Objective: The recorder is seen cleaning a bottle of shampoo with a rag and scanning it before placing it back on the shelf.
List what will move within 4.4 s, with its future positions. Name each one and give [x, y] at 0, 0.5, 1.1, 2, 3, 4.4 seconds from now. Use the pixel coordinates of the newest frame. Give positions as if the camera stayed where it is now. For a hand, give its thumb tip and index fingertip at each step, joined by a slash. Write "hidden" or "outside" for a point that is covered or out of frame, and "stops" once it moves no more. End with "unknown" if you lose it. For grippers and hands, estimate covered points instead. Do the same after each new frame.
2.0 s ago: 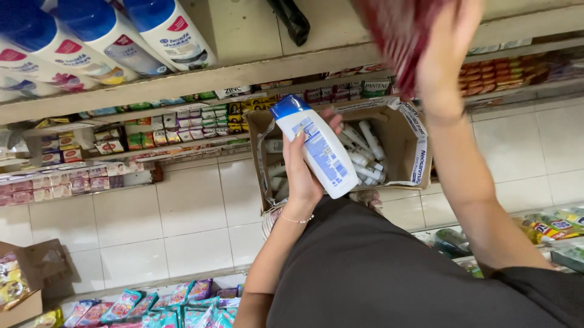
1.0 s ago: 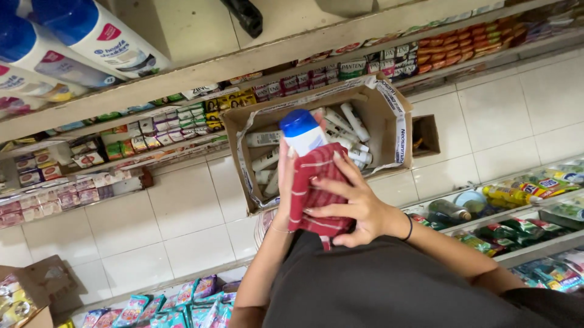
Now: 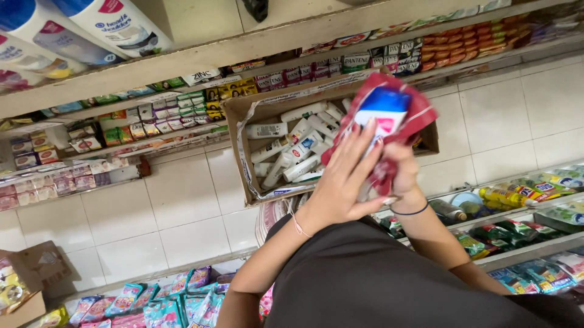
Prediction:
white shampoo bottle with blue cap: [378, 132] [371, 164] [343, 203] [302, 223] [345, 164] [336, 157]
red rag with white stripes: [392, 123] [392, 136] [362, 175] [331, 194] [388, 112] [369, 111]
left hand: [388, 199]/[377, 143] [376, 209]/[364, 168] [361, 170]/[363, 141] [297, 274]/[273, 256] [333, 207]/[331, 193] [325, 201]/[329, 183]
right hand: [392, 145]/[376, 112] [396, 188]/[366, 147] [362, 171]/[332, 165] [336, 229]/[321, 191] [371, 157]/[362, 112] [346, 178]/[335, 143]

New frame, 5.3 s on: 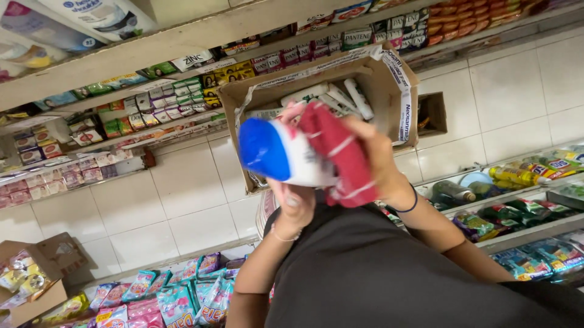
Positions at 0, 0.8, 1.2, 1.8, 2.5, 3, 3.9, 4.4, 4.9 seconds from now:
white shampoo bottle with blue cap: [290, 155] [282, 163] [281, 141] [345, 97] [311, 104] [267, 91] [233, 111] [245, 105] [245, 105]
red rag with white stripes: [339, 153] [371, 157] [355, 147] [381, 35] outside outside outside stops
black handheld barcode scanner: hidden hidden hidden outside outside outside outside [313, 118] [310, 125]
left hand: [302, 193]/[273, 125] [253, 168]/[251, 128] [264, 150]/[234, 86] [343, 138]/[301, 92] [309, 123]/[309, 101] [253, 113]/[287, 97] [257, 111]/[230, 101] [245, 107]/[233, 94] [248, 108]/[234, 94]
right hand: [320, 186]/[332, 123] [338, 202]/[341, 144] [344, 195]/[337, 137] [346, 115]/[355, 71] [301, 21]/outside unknown

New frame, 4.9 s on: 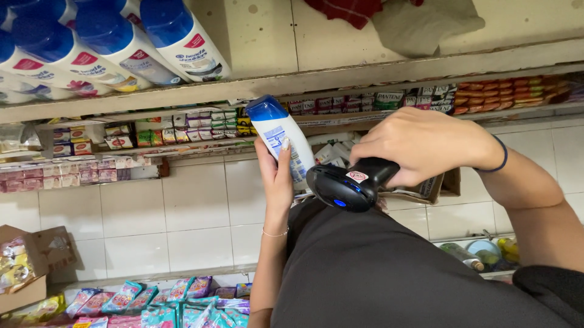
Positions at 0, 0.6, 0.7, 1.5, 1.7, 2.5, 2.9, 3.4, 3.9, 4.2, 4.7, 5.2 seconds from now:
white shampoo bottle with blue cap: [284, 143] [287, 150] [290, 155] [290, 163] [290, 120] [251, 21] [246, 7] outside outside stops
black handheld barcode scanner: [349, 184] [342, 21] [338, 23] [360, 12] stops
left hand: [286, 146]/[275, 131] [312, 160]/[281, 135] [314, 164]/[285, 138] [284, 146]/[311, 167] [274, 142]/[316, 145] [262, 126]/[232, 99] [270, 95]/[207, 68] [275, 86]/[205, 59] [278, 85]/[209, 59] [278, 85]/[213, 57] [277, 85]/[211, 59] [277, 117]/[237, 94]
right hand: [381, 182]/[366, 163] [359, 42]/[361, 10] [355, 42]/[360, 10] [296, 141]/[286, 125] [300, 114]/[291, 85] [256, 52]/[259, 8] [259, 57]/[257, 26] [226, 44]/[223, 11] [231, 43]/[215, 19] [228, 58]/[214, 26] [231, 70]/[210, 27] [252, 38]/[239, 3]

